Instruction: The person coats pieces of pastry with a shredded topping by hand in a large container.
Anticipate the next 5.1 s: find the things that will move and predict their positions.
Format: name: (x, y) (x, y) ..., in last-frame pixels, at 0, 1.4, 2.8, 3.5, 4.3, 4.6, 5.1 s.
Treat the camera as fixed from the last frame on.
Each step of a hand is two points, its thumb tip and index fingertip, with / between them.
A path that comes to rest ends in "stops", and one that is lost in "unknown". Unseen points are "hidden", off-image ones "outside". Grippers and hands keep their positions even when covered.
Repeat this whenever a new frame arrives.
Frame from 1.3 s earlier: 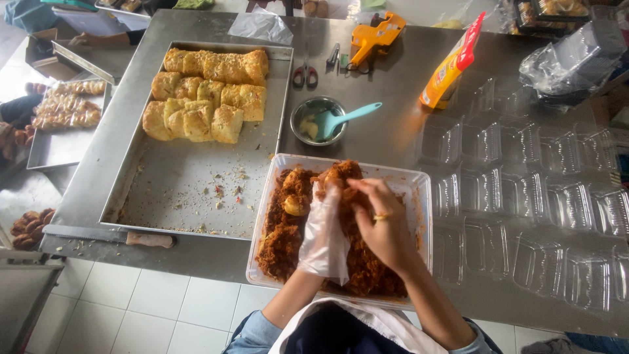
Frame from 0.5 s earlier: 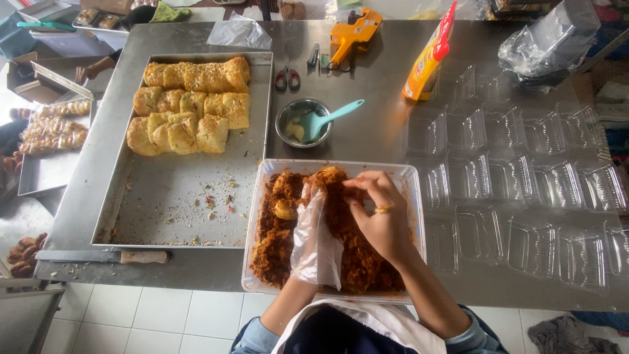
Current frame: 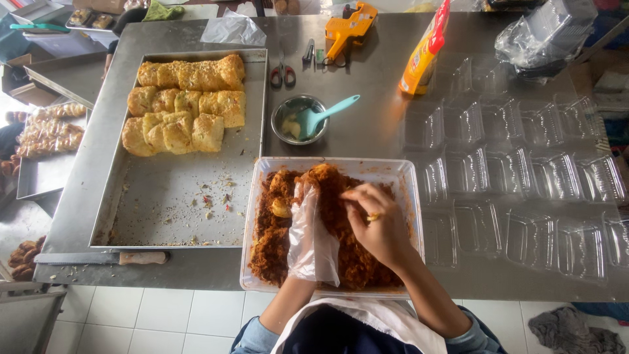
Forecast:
floss-coated pastry roll: (323, 189) (341, 205) (337, 197) (332, 195) (242, 201) (238, 217) (238, 217)
left hand: (327, 220)/(315, 194) (324, 211)/(325, 195) (323, 207)/(326, 199) (317, 191)/(315, 173) (259, 208)/(240, 191) (314, 199)/(311, 176) (323, 213)/(305, 197)
right hand: (343, 208)/(344, 196) (356, 215)/(361, 202) (346, 227)/(348, 160) (368, 239)/(399, 171) (376, 214)/(388, 175) (380, 243)/(366, 216) (386, 219)/(370, 210)

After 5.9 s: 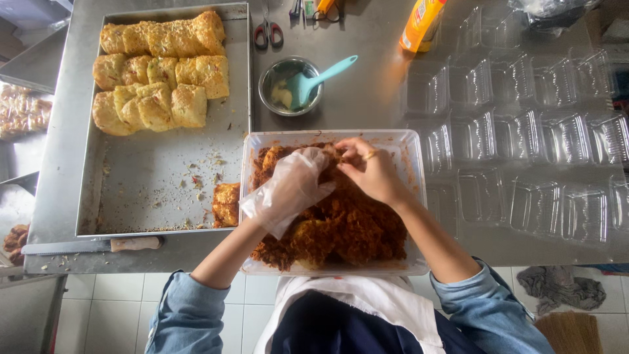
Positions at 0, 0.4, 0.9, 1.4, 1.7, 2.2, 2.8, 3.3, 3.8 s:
floss-coated pastry roll: (330, 162) (339, 168) (351, 170) (349, 168) (331, 167) (350, 171) (335, 167) stops
left hand: (332, 183)/(325, 158) (329, 180)/(329, 158) (321, 183)/(355, 150) (328, 164)/(351, 157) (330, 184)/(328, 141) (339, 195)/(335, 157) (325, 166)/(332, 161) (334, 177)/(336, 148) (329, 178)/(318, 152)
right hand: (345, 165)/(341, 151) (349, 192)/(358, 170) (370, 177)/(377, 175) (389, 216)/(371, 203) (389, 202)/(379, 187) (372, 180)/(372, 167) (341, 194)/(339, 172) (345, 168)/(346, 158) (348, 190)/(347, 177)

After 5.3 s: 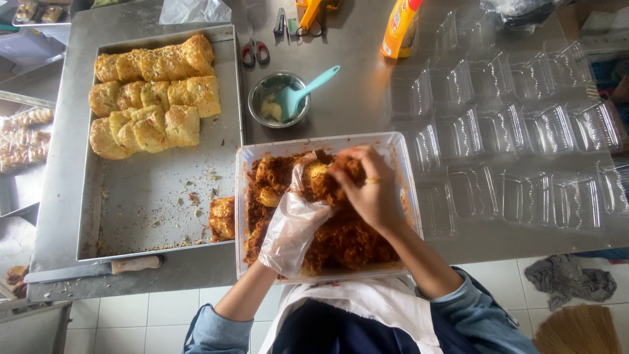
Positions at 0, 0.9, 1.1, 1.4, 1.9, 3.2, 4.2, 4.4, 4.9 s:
left hand: (329, 208)/(313, 162) (322, 198)/(308, 159) (318, 198)/(303, 160) (312, 193)/(309, 183) (320, 196)/(301, 159) (325, 190)/(331, 170) (301, 188)/(321, 190) (295, 184)/(314, 185) (312, 194)/(307, 173)
right hand: (334, 170)/(342, 158) (339, 195)/(336, 181) (348, 194)/(340, 183) (334, 204)/(333, 190) (334, 180)/(334, 170) (334, 202)/(344, 152) (317, 205)/(317, 194) (323, 212)/(321, 199) (325, 197)/(325, 182)

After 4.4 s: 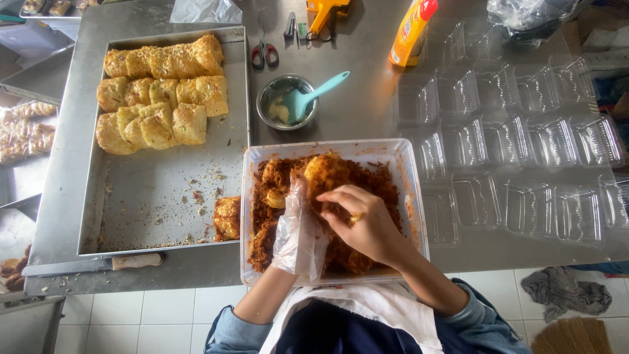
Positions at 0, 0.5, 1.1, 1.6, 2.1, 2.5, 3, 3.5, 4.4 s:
floss-coated pastry roll: (325, 176) (321, 173) (329, 175) (319, 178) (317, 180) (314, 173) (310, 172) (313, 171) (320, 173)
left hand: (299, 184)/(317, 186) (316, 195)/(311, 174) (317, 190)/(322, 185) (325, 190)/(321, 166) (303, 187)/(305, 177) (299, 182)/(301, 172) (294, 184)/(297, 173) (306, 184)/(311, 176) (306, 192)/(312, 175)
right hand: (327, 213)/(325, 200) (329, 198)/(330, 183) (333, 196)/(335, 192) (344, 184)/(339, 166) (359, 196)/(351, 191) (346, 191)/(348, 184) (326, 204)/(322, 184) (323, 183)/(322, 171) (324, 179)/(324, 159)

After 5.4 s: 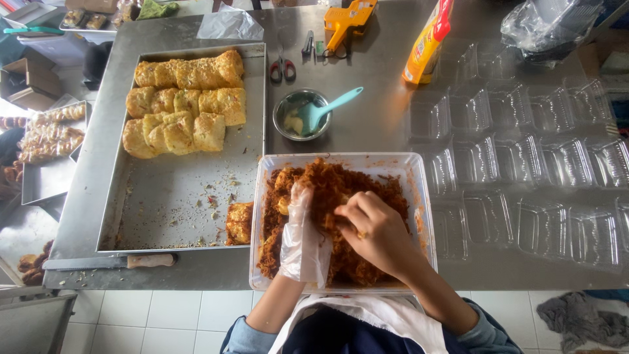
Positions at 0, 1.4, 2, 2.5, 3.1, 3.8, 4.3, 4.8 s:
floss-coated pastry roll: (318, 185) (302, 179) (203, 214) (213, 223) stops
pastry roll partly covered in floss: (284, 195) (284, 195) (284, 195) (302, 191) (326, 185) (348, 202) stops
clump of shredded brown topping: hidden hidden hidden hidden (369, 190) (349, 171) (347, 182) (347, 175)
left hand: (306, 197)/(308, 184) (294, 192)/(300, 180) (213, 217)/(184, 205) (316, 197)/(294, 146) (324, 204)/(319, 168) (348, 187)/(352, 173) (343, 192)/(342, 190) (342, 179)/(342, 170)
right hand: (338, 224)/(335, 213) (322, 217)/(310, 199) (375, 202)/(369, 184) (349, 198)/(330, 173) (385, 189)/(377, 181) (356, 179)/(356, 167) (348, 193)/(345, 183) (349, 187)/(346, 182)

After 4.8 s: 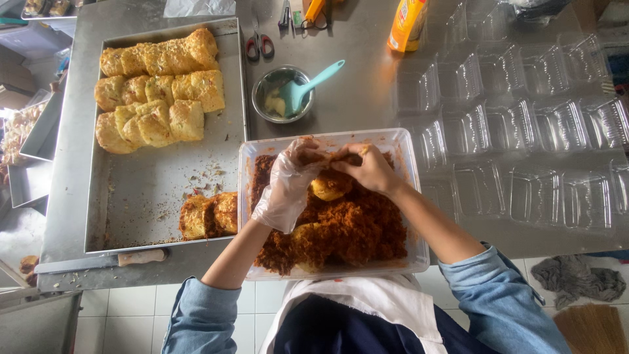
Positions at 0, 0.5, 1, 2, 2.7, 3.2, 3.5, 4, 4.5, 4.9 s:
clump of shredded brown topping: (331, 157) (333, 154) (338, 155) (339, 160) (331, 167) (330, 169) (327, 172) (341, 164) (336, 163) (332, 156)
left hand: (324, 162)/(324, 152) (321, 167)/(318, 147) (317, 164)/(313, 138) (327, 173)/(333, 159) (327, 179)/(331, 173) (319, 176)/(313, 172) (314, 174)/(316, 166) (343, 177)/(325, 168) (323, 176)/(314, 175) (308, 157)/(311, 150)
right hand: (334, 169)/(331, 164) (338, 164)/(334, 152) (341, 153)/(338, 146) (340, 165)/(338, 156) (338, 174)/(336, 171) (344, 171)/(344, 170) (334, 181)/(331, 179) (345, 174)/(339, 154) (350, 173)/(347, 164) (341, 163)/(332, 153)

